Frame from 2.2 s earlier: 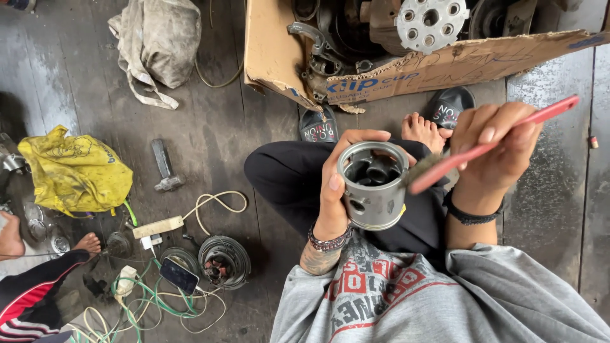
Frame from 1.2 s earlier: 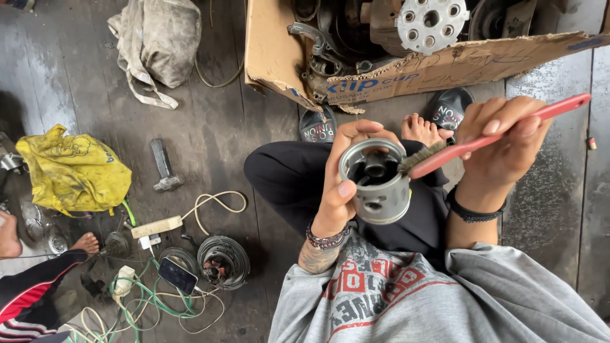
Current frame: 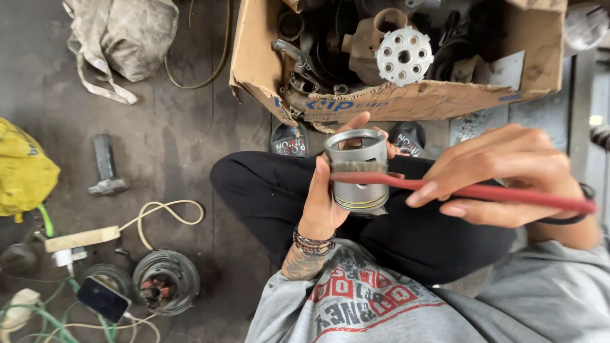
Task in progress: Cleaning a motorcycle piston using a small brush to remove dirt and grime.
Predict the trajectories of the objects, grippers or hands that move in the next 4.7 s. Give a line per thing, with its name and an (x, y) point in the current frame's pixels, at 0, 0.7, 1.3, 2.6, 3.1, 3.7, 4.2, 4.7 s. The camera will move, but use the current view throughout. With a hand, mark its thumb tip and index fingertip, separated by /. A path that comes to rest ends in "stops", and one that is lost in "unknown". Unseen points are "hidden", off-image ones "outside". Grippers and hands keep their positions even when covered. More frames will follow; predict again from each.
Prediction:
silver metal piston: (358, 171) (344, 171) (337, 168) (341, 177) (352, 187) (342, 176) stops
small red-handled brush: (457, 191) (419, 144) (376, 145) (372, 157) (377, 147) (368, 153) (364, 200) (370, 177)
left hand: (323, 158)/(365, 116) (364, 213)/(322, 125) (361, 214)/(321, 122) (363, 228)/(320, 131) (365, 250)/(331, 133) (368, 229)/(318, 128) (370, 229)/(332, 121) (371, 227)/(332, 118)
right hand: (448, 209)/(439, 191) (448, 158)/(432, 132) (397, 149)/(381, 133) (411, 165)/(384, 153) (417, 149)/(382, 139) (409, 162)/(376, 155) (411, 193)/(373, 185) (422, 182)/(395, 168)

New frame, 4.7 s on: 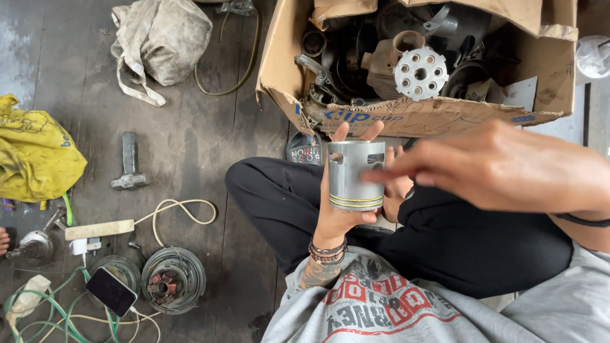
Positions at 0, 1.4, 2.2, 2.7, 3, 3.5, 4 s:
small red-handled brush: (381, 175) (383, 196) (384, 186) (386, 170) (387, 173) (386, 174) (383, 185)
left hand: (379, 223)/(347, 124) (377, 223)/(343, 125) (390, 207)/(339, 135) (391, 207)/(333, 140) (394, 200)/(329, 134) (397, 189)/(329, 141) (401, 190)/(334, 144)
right hand: (428, 182)/(404, 168) (428, 190)/(396, 179) (430, 180)/(393, 167) (427, 179)/(390, 167) (438, 175)/(398, 162) (434, 179)/(395, 171) (433, 186)/(399, 175)

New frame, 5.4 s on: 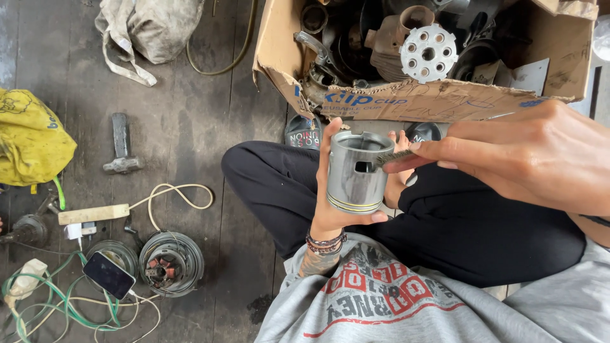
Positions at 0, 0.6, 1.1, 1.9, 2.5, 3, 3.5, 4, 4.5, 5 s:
silver metal piston: (358, 172) (352, 167) (353, 170) (352, 172) (365, 166) (370, 162) (373, 163) (375, 164) (367, 175) (366, 177)
small red-handled brush: (405, 163) (382, 191) (390, 177) (396, 161) (390, 178) (396, 158) (396, 181) (396, 179) (405, 169) (401, 171)
left hand: (385, 218)/(342, 122) (390, 208)/(327, 120) (386, 216)/(331, 117) (381, 219)/(327, 122) (394, 199)/(341, 133) (402, 191)/(343, 127) (405, 194)/(347, 125) (405, 195)/(345, 126) (398, 215)/(346, 134) (399, 209)/(340, 141)
right hand: (454, 152)/(417, 142) (439, 184)/(394, 165) (440, 173)/(409, 162) (446, 162)/(401, 156) (446, 173)/(410, 160) (444, 168)/(402, 158) (451, 179)/(417, 163) (446, 176)/(416, 161) (451, 160)/(425, 146) (452, 164)/(420, 150)

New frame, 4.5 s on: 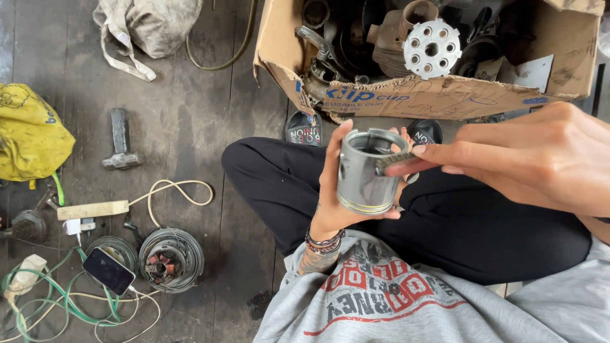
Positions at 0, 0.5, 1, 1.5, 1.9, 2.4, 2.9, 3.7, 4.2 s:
silver metal piston: (369, 172) (368, 174) (368, 163) (375, 163) (377, 164) (377, 167) (363, 166) (359, 175) (356, 174)
small red-handled brush: (408, 166) (404, 169) (392, 167) (398, 195) (400, 166) (401, 197) (387, 189) (391, 203) (392, 173)
left hand: (400, 213)/(348, 130) (402, 207)/(342, 138) (397, 196)/(339, 135) (411, 193)/(349, 128) (408, 196)/(352, 124) (410, 194)/(353, 128) (348, 152)/(378, 127) (388, 227)/(337, 123) (384, 228)/(329, 124)
right hand: (455, 157)/(429, 143) (456, 161)/(424, 147) (449, 172)/(408, 158) (466, 187)/(413, 173) (456, 171)/(426, 158) (458, 189)/(419, 178) (444, 191)/(399, 182) (453, 192)/(406, 186) (447, 173)/(396, 161)

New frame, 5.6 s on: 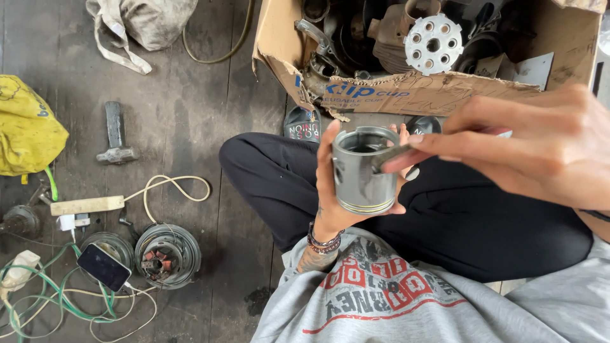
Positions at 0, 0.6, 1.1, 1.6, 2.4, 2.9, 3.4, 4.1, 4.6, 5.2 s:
silver metal piston: (365, 171) (338, 159) (368, 120) (373, 123) (380, 124) (389, 122) (408, 118) (377, 134) (378, 135) (382, 142)
small red-handled brush: (410, 159) (378, 156) (417, 135) (416, 143) (418, 149) (428, 147) (461, 146) (434, 112) (418, 154) (414, 175)
left hand: (412, 201)/(350, 128) (381, 189)/(309, 109) (266, 200)/(131, 228) unknown
right hand: (454, 137)/(417, 134) (377, 210)/(354, 102) (399, 158)/(396, 80) (401, 159)/(395, 82) (401, 157)/(398, 86) (411, 157)/(403, 85) (426, 163)/(435, 79) (453, 116)/(455, 89) (450, 149)/(449, 142) (445, 163)/(441, 153)

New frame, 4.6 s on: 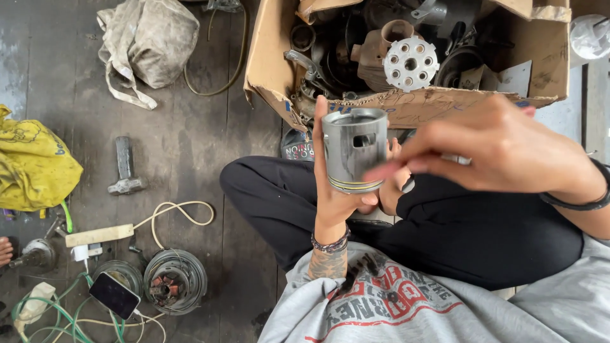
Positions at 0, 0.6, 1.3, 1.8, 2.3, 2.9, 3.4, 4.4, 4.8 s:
silver metal piston: (356, 151) (358, 156) (341, 166) (348, 168) (350, 167) (346, 165) (346, 157) (285, 149) (336, 108)
small red-handled brush: (393, 166) (391, 185) (391, 150) (378, 201) (387, 166) (384, 155) (382, 166) (473, 38) (431, 83)
left hand: (382, 201)/(324, 103) (376, 217)/(338, 109) (354, 227)/(326, 118) (373, 223)/(329, 122) (371, 225)/(332, 120) (369, 217)/(322, 119) (377, 208)/(313, 119) (324, 189)/(288, 113) (349, 127)/(317, 94)
right hand: (422, 159)/(418, 152) (418, 172)/(412, 164) (410, 161)/(409, 149) (402, 188)/(399, 180) (412, 169)/(412, 161) (416, 150)/(407, 143) (403, 144)/(405, 140) (449, 27)/(474, 33) (423, 94)/(430, 101)

